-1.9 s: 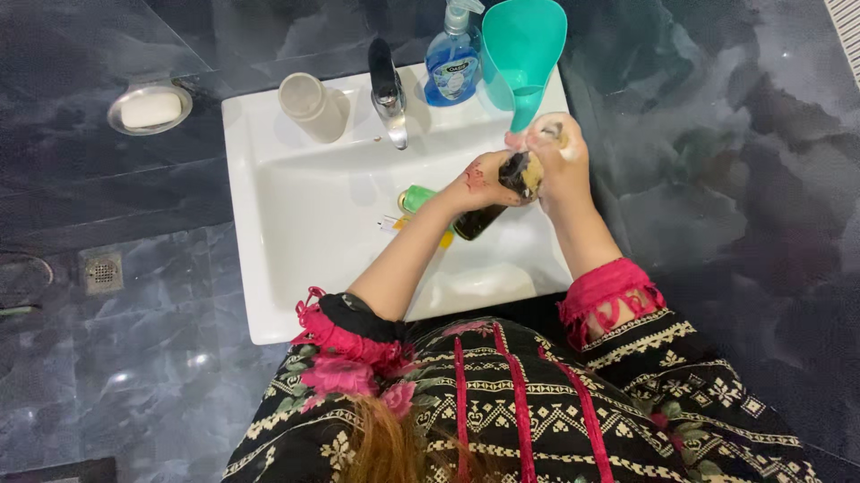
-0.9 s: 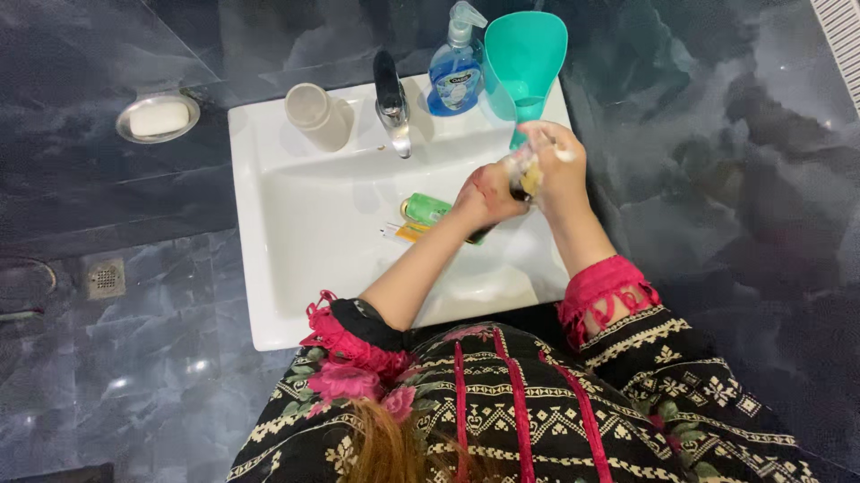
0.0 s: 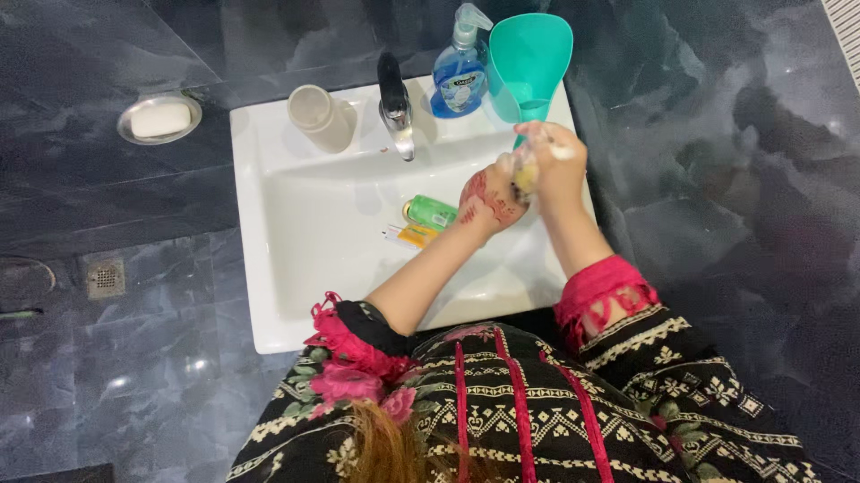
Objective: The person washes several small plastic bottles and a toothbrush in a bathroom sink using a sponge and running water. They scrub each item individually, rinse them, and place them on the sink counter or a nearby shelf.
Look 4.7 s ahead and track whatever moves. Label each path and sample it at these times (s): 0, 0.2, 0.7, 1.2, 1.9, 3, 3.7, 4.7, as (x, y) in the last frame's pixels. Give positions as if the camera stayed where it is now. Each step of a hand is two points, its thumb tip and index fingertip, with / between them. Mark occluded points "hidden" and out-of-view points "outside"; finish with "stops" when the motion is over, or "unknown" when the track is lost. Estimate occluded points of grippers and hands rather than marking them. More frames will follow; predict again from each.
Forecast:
dark bottle with white cap: (512, 188) (505, 198) (517, 181) (513, 173) (512, 181) (522, 162) (509, 186) (496, 152)
yellow scrub sponge: (524, 174) (532, 176) (529, 173) (575, 157) (528, 118) (543, 162) (530, 176) (519, 166)
left hand: (524, 190)/(515, 169) (526, 209)/(527, 194) (535, 193)/(536, 161) (531, 176)/(521, 140) (509, 122)/(520, 119) (525, 129)/(523, 82) (538, 148)/(537, 133) (507, 111)/(505, 104)
right hand: (532, 125)/(522, 131) (541, 128)/(530, 132) (539, 124)/(530, 131) (587, 131)/(578, 129) (529, 140)/(541, 96) (521, 154)/(542, 129) (496, 188)/(523, 134) (497, 176)/(509, 130)

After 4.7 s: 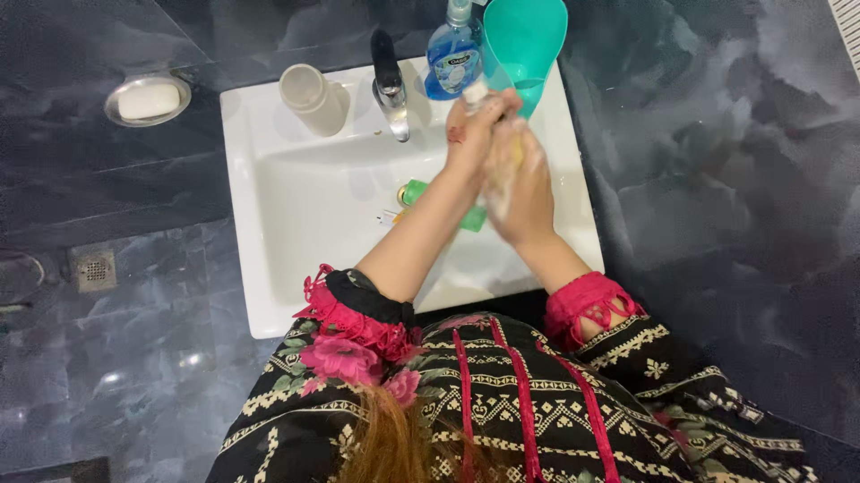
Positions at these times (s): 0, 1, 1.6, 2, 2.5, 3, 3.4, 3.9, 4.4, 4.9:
dark bottle with white cap: (489, 141) (483, 135) (511, 162) (513, 144) (475, 143) (471, 169) (469, 173) (456, 186) (444, 199) (434, 210)
yellow scrub sponge: (512, 154) hidden hidden hidden (511, 158) (479, 151) (489, 166) (479, 170) (455, 171) (449, 170)
left hand: (500, 99)/(498, 92) (504, 95)/(493, 95) (539, 146)/(517, 86) (539, 133)/(525, 75) (491, 149)/(476, 106) (494, 174)/(487, 111) (492, 173)/(480, 120) (488, 185)/(473, 131) (468, 183)/(441, 128) (462, 210)/(448, 142)
right hand: (490, 165)/(502, 118) (493, 166)/(509, 126) (498, 193)/(488, 157) (502, 159)/(484, 162) (516, 141)/(504, 147) (467, 153)/(484, 145) (482, 169)/(486, 152) (464, 163)/(475, 157) (441, 178)/(447, 152) (448, 156)/(450, 156)

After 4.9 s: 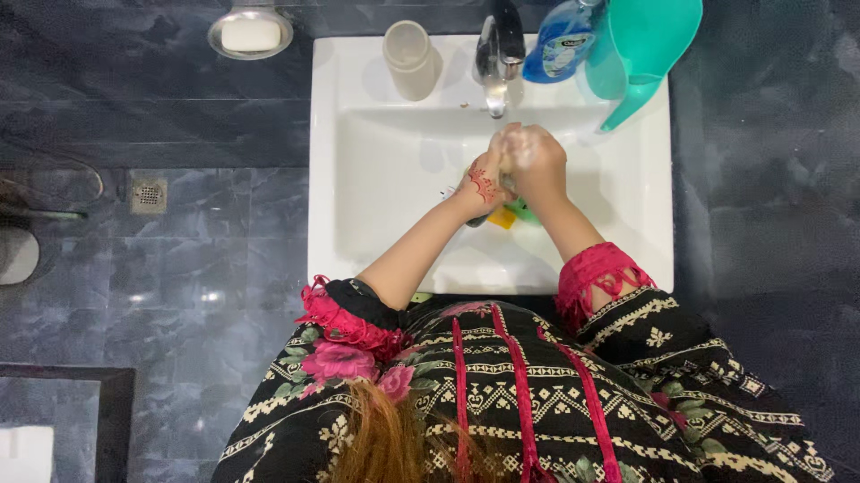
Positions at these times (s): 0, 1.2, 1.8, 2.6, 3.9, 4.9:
dark bottle with white cap: (485, 195) (499, 168) (498, 166) (519, 153) (488, 177) (488, 171)
left hand: (515, 199)/(514, 125) (514, 179)/(508, 151) (512, 176)/(506, 145) (528, 159)/(523, 134) (507, 169)/(513, 150) (492, 163)/(501, 143)
right hand: (511, 140)/(512, 141) (518, 133)/(512, 119) (506, 128)/(515, 129) (535, 101)/(528, 110) (500, 143)/(501, 125) (509, 135)/(502, 121)

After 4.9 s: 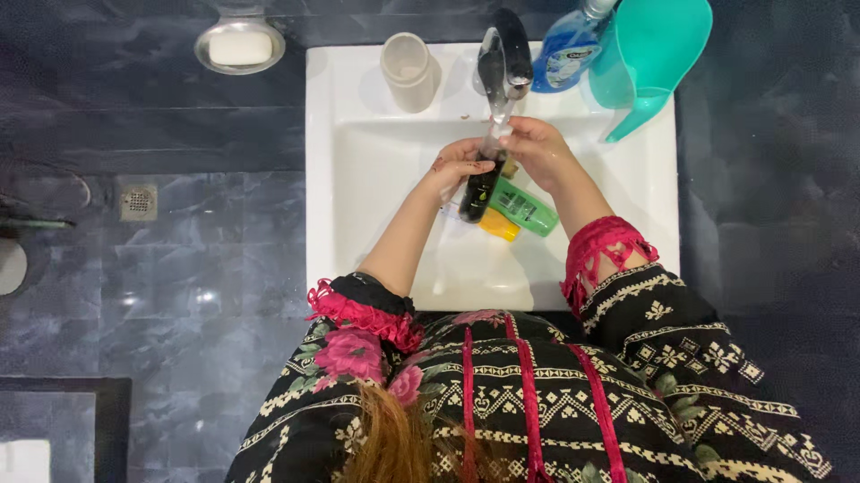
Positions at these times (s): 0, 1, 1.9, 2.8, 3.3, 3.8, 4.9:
dark bottle with white cap: (485, 174) (520, 137) (462, 174) (490, 156) (493, 154) (496, 149) (492, 166)
left hand: (489, 167)/(498, 147) (512, 172)/(493, 148) (472, 202)/(472, 171) (486, 187)/(478, 166) (462, 156)/(476, 154) (462, 141)/(471, 151) (472, 159)/(481, 169)
right hand: (505, 139)/(498, 125) (542, 108)/(551, 111) (490, 131)/(481, 130) (500, 161)/(489, 135) (496, 166)/(501, 128) (498, 171)/(499, 137) (491, 162)/(491, 132)

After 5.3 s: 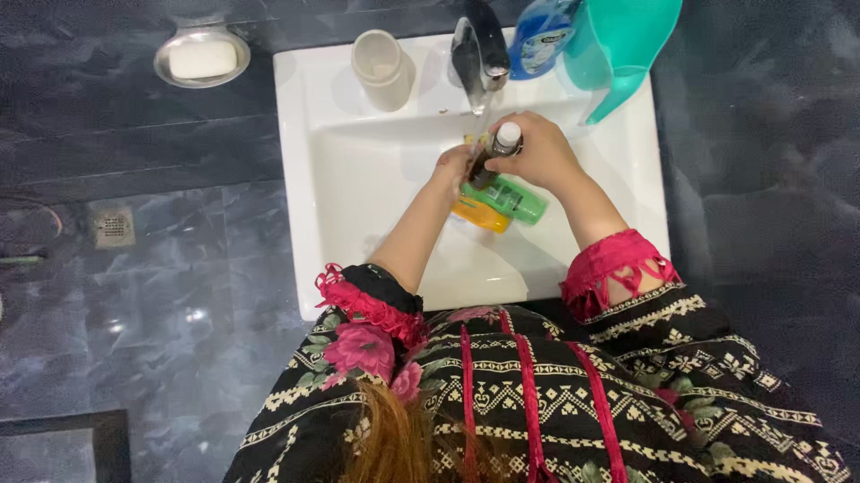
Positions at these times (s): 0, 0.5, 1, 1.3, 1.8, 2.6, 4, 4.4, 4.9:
dark bottle with white cap: (494, 153) (565, 103) (660, 13) (633, 34) (619, 35) (641, 1) (624, 35) stops
green plastic bottle: (508, 199) (508, 199) (508, 199) (508, 199) (508, 199) (508, 199) (508, 199) (497, 198) (467, 183)
left hand: (477, 145)/(482, 153) (500, 139)/(510, 145) (478, 129)/(494, 136) (489, 138)/(499, 137) (577, 76)/(583, 65) (603, 63)/(625, 1) (469, 164)/(469, 131) (458, 177)/(456, 166) (465, 180)/(444, 161)
right hand: (492, 168)/(497, 135) (573, 87)/(610, 61) outside (627, 40)/outside (605, 43)/(648, 2) (624, 29)/outside (487, 161)/(484, 144) (474, 177)/(470, 162) (465, 197)/(472, 171)

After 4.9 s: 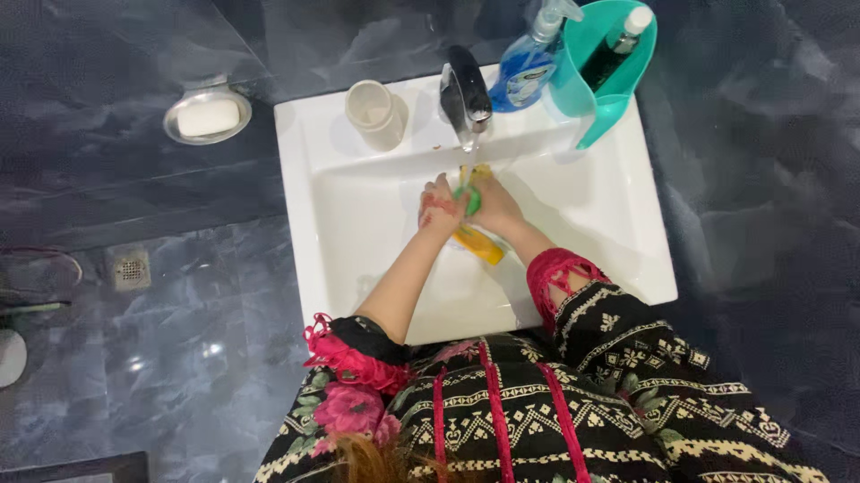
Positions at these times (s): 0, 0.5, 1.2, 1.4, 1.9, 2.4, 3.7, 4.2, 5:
green plastic bottle: (468, 200) (472, 182) (463, 181) (466, 181) (476, 168) hidden (487, 156) (488, 167) (470, 182)
left hand: (465, 197)/(443, 179) (452, 142)/(460, 139) (451, 170)/(456, 148) (469, 182)/(465, 155) (483, 168)/(468, 156) (482, 186)/(481, 151) (496, 179)/(478, 153) (464, 191)/(460, 162) (463, 158)/(454, 135)
right hand: (465, 215)/(471, 189) (462, 177)/(463, 147) (457, 185)/(451, 154) (463, 193)/(462, 161) (468, 182)/(469, 167) (466, 194)/(464, 183) (483, 155)/(486, 130) (522, 135)/(527, 132) (464, 188)/(460, 155)

